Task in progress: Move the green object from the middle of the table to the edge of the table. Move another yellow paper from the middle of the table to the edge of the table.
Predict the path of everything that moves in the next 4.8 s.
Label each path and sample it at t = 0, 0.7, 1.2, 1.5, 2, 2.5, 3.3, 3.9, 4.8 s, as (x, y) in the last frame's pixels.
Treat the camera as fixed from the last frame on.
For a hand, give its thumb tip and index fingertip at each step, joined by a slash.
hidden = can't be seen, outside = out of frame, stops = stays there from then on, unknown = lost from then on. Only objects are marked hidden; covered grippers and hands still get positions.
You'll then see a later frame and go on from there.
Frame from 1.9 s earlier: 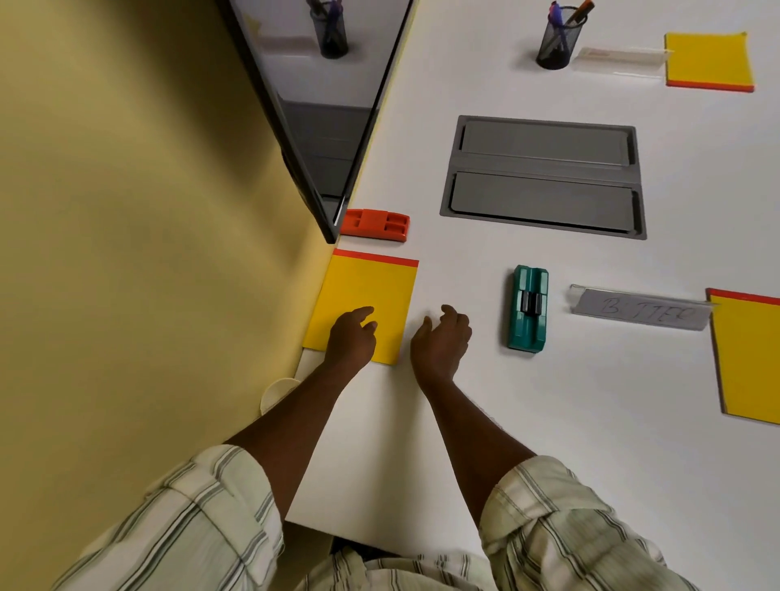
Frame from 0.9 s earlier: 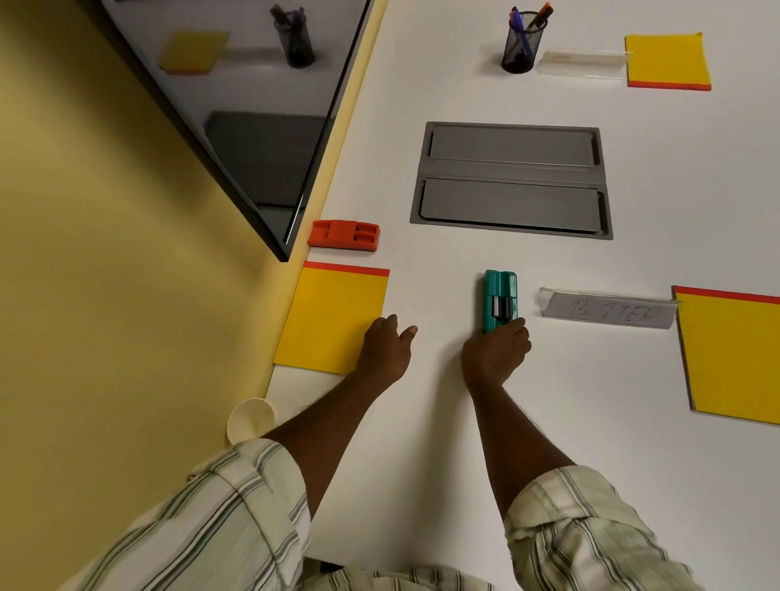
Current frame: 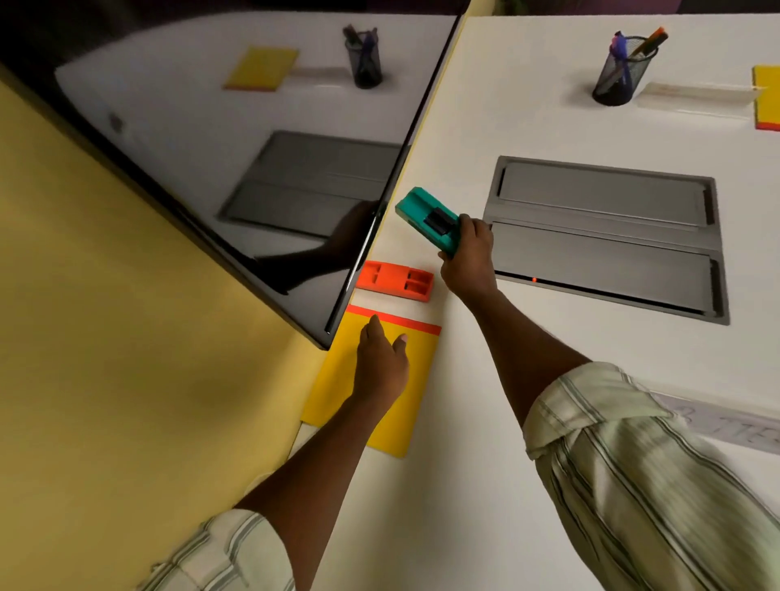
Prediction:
green whiteboard eraser: (431, 221) (402, 240) (401, 247) (401, 248) (411, 251) stops
left hand: (401, 334)/(373, 313) (396, 325)/(366, 305) (393, 327)/(367, 308) (390, 322)/(369, 305) (423, 331)/(405, 312) (512, 390)/(477, 356) (745, 536)/(715, 559) outside outside
right hand: (446, 255)/(460, 217) (422, 262)/(424, 226) (423, 263)/(426, 229) (419, 262)/(426, 231) (458, 271)/(472, 249) (546, 392)/(583, 363) outside outside outside

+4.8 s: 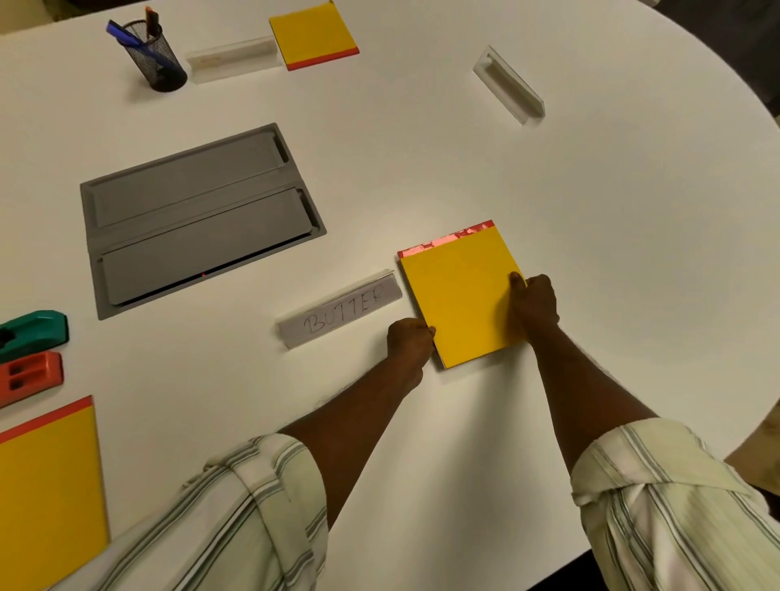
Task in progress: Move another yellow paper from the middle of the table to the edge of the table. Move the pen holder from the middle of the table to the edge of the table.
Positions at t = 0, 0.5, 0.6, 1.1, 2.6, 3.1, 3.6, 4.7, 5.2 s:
yellow notepad with red strip: (467, 294) (439, 271) (399, 275) (214, 346) (14, 508) (17, 510) outside outside outside
left hand: (434, 335)/(431, 332) (392, 339)/(386, 325) (353, 347)/(348, 327) (132, 434)/(130, 405) unknown
right hand: (515, 273)/(527, 285) (504, 251)/(509, 267) (470, 255)/(477, 270) (270, 332)/(282, 344) (89, 484)/(89, 482) (71, 514)/(101, 490) (81, 524)/(109, 483) outside outside

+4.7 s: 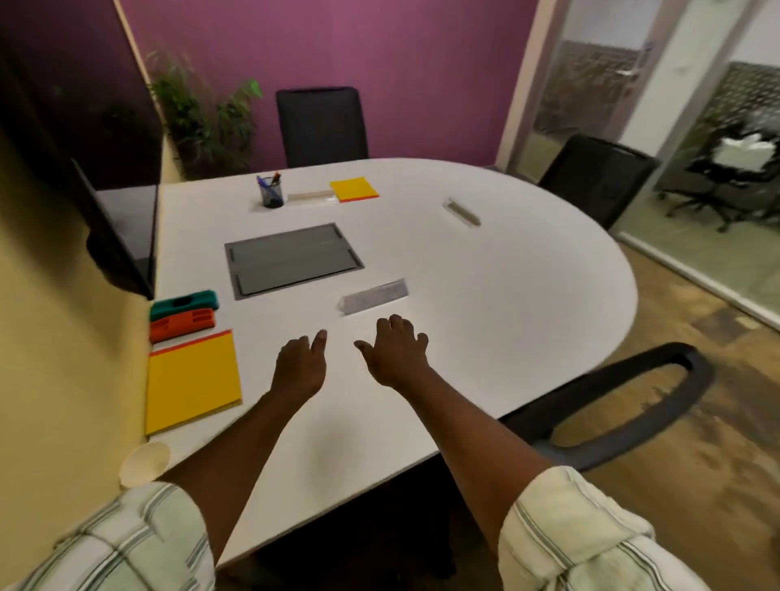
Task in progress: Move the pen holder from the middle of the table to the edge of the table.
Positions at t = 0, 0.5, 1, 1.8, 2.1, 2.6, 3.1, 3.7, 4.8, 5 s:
left hand: (326, 330)/(315, 343) (533, 297)/(509, 321) (739, 287)/(697, 297) (763, 254)/(729, 258) (773, 253)/(743, 254) (747, 242)/(720, 242) (711, 198)/(691, 200) (662, 157)/(646, 153) (535, 122)/(524, 123) (515, 113)/(505, 115)
right hand: (364, 338)/(387, 324) (532, 315)/(546, 302) (759, 311)/(765, 299) outside outside outside (735, 199)/(737, 200) (667, 158)/(664, 156) (538, 122)/(532, 120) (517, 112)/(510, 109)

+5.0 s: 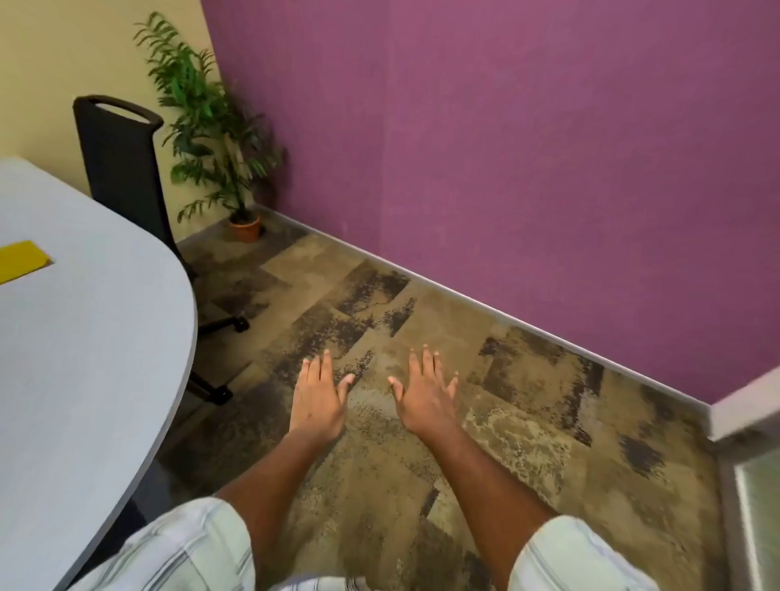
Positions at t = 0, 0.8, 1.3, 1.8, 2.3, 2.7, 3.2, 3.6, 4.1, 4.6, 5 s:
left hand: (348, 371)/(322, 349) (284, 214)/(264, 206) (256, 164)/(238, 161) (217, 132)/(201, 133) (168, 112)/(155, 116) (123, 104)/(108, 109) (69, 107)/(53, 115) (12, 114)/outside outside outside outside
right hand: (391, 371)/(414, 344) (307, 212)/(321, 203) (269, 162)/(276, 153) (225, 133)/(228, 126) (186, 125)/(182, 115) (135, 113)/(123, 103) (76, 110)/(61, 102) (24, 118)/(7, 114) outside outside outside

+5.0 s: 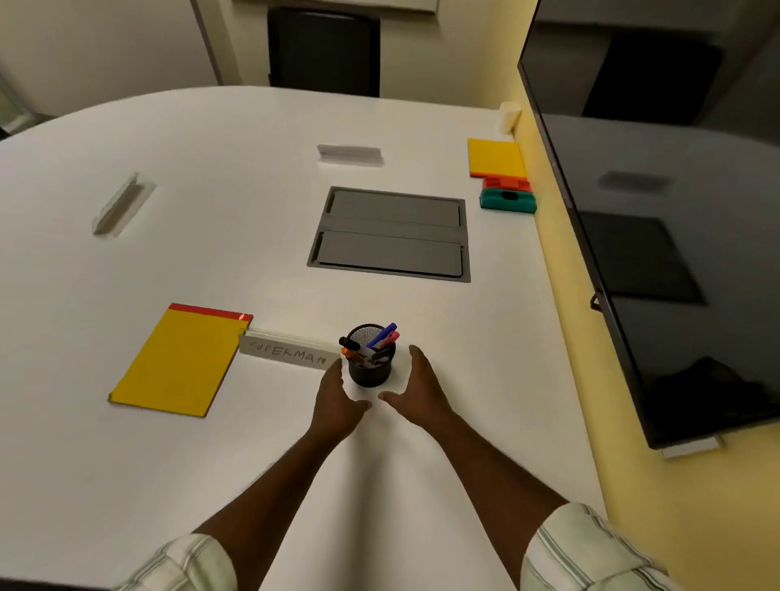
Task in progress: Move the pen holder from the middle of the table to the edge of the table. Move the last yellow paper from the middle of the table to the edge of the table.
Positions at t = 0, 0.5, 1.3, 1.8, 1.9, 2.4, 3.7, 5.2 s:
black mesh pen holder with pens: (369, 357) (371, 355) (491, 279) (518, 262) (524, 264) (529, 266) stops
left hand: (371, 404)/(348, 359) (351, 391)/(352, 344) (462, 291)/(477, 262) (483, 279)/(499, 246) (487, 279)/(504, 247) (486, 282)/(498, 254) (386, 281)/(379, 274) (129, 355)/(125, 364)
right hand: (376, 392)/(411, 347) (357, 374)/(380, 348) (469, 284)/(502, 270) (499, 263)/(532, 256) (503, 263)/(537, 257) (511, 261)/(544, 257) (423, 295)/(439, 288) (209, 372)/(225, 376)

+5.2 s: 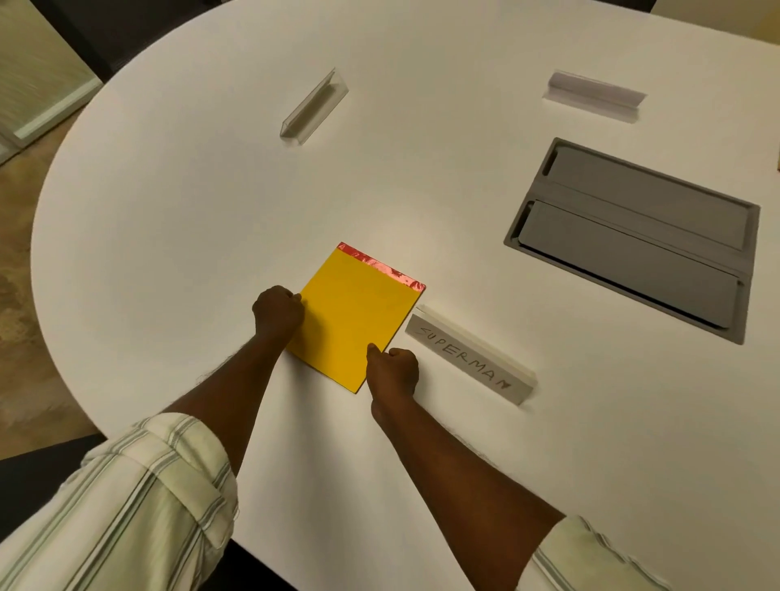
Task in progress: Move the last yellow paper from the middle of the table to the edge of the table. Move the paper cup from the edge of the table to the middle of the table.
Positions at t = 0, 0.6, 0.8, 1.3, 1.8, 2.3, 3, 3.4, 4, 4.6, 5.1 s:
yellow notepad with red strip: (353, 316) (361, 271) (384, 257) (531, 285) (694, 362) (779, 444) outside outside outside outside outside
left hand: (294, 293)/(287, 299) (306, 261)/(301, 265) (335, 255)/(329, 258) (526, 282)/(509, 270) (700, 370)/(681, 348) (752, 433)/(757, 415) (768, 466)/(770, 432) (775, 471)/(760, 435) (779, 485)/(752, 436) (735, 490)/(716, 451) (772, 523)/(709, 472)
right hand: (371, 347)/(383, 354) (378, 319)/(399, 299) (430, 309)/(448, 285) (631, 366)/(646, 356) outside outside outside outside unknown

